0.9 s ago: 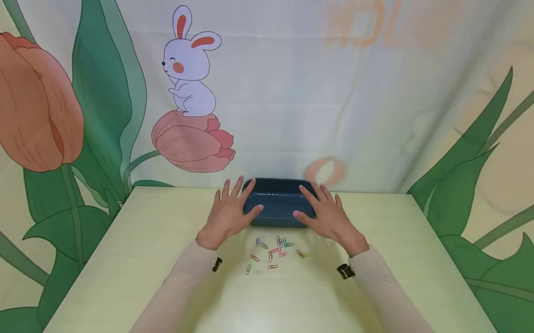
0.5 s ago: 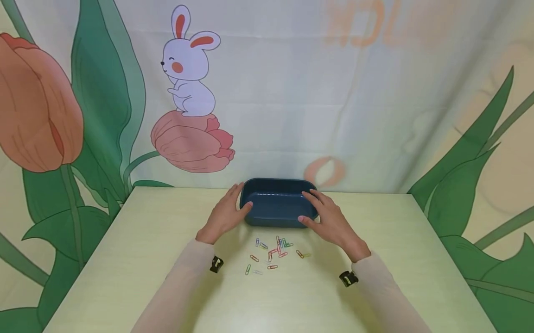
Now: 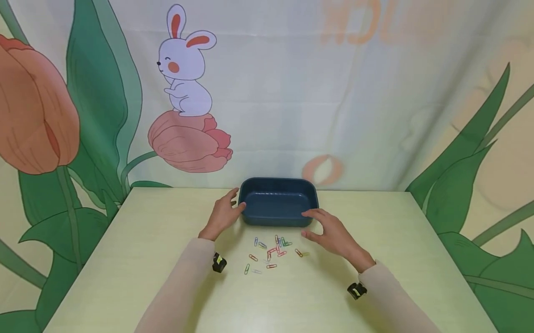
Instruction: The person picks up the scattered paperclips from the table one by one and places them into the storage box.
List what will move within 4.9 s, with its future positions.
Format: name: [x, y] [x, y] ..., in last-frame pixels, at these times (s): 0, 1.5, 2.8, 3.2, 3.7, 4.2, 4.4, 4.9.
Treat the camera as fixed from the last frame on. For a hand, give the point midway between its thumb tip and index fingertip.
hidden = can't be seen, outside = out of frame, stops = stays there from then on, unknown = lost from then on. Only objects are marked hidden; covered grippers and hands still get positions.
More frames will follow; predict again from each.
yellow paperclip: [305, 253] [305, 253] [311, 246] [312, 234] [305, 213] [300, 200] [298, 198] [293, 198]
right hand: [292, 218] [298, 243] [303, 236] [304, 225] [300, 210] [294, 198] [291, 196] [288, 194]

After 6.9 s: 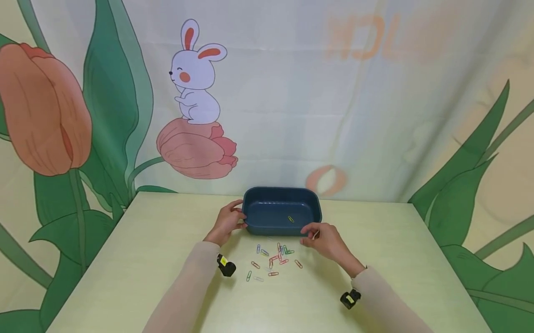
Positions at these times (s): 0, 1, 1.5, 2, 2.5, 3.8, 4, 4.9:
red paperclip: [298, 264] [298, 264] [297, 263] [300, 261] [302, 241] [293, 202] [292, 196] [288, 202]
right hand: [292, 230] [291, 253] [292, 254] [297, 250] [297, 234] [288, 198] [287, 194] [282, 197]

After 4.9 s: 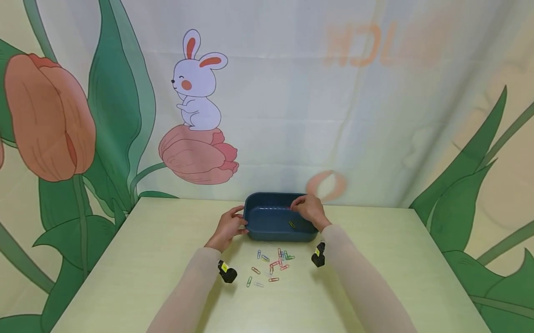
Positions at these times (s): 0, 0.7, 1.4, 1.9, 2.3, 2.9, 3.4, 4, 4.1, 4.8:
red paperclip: [289, 207] [289, 223] stops
pink paperclip: [285, 267] [285, 267] [285, 267] [285, 267] [285, 267] [285, 267] [284, 267] [287, 262] [288, 258] [291, 230]
right hand: [283, 203] [285, 202] [286, 214] [283, 229] [283, 240] [281, 252] [280, 256] [286, 253] [288, 250] [288, 225]

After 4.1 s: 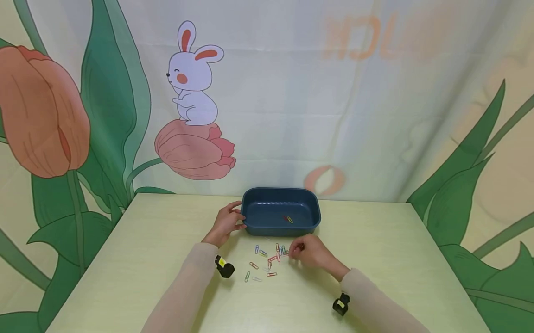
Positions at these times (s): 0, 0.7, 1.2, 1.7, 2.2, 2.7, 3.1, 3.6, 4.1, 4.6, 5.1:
pink paperclip: [285, 253] [289, 225] [286, 206] [284, 198] [283, 197] [284, 217] stops
right hand: [286, 245] [286, 220] [282, 203] [279, 196] [278, 195] [278, 197] [279, 196] [280, 203] [280, 216] [278, 233] [279, 242]

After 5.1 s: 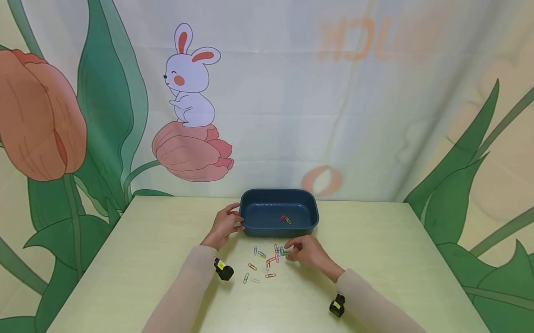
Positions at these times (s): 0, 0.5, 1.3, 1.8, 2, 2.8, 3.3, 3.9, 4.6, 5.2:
green paperclip: [287, 253] [288, 253] [289, 252] [290, 236] [290, 231] [287, 207] [283, 202] [268, 215] stops
right hand: [278, 243] [279, 244] [284, 244] [285, 231] [285, 224] [282, 202] [279, 200] [277, 201] [279, 201] [279, 216]

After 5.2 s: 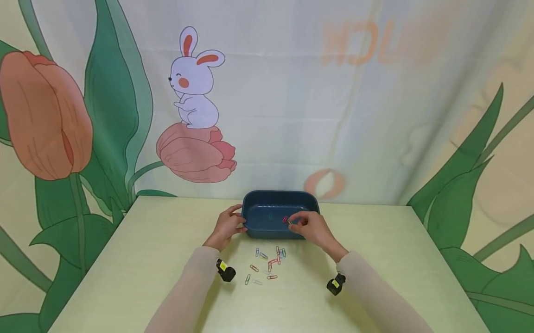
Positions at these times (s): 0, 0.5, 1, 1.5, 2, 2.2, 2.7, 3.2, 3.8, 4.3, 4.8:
red paperclip: [272, 277] [272, 277] [272, 277] [272, 277] [271, 281] [272, 282] [277, 272] [285, 247] [288, 222] [289, 206] [286, 201]
right hand: [281, 217] [276, 238] [272, 255] [268, 265] [269, 269] [269, 269] [275, 262] [282, 239] [284, 219] [285, 204] [281, 200]

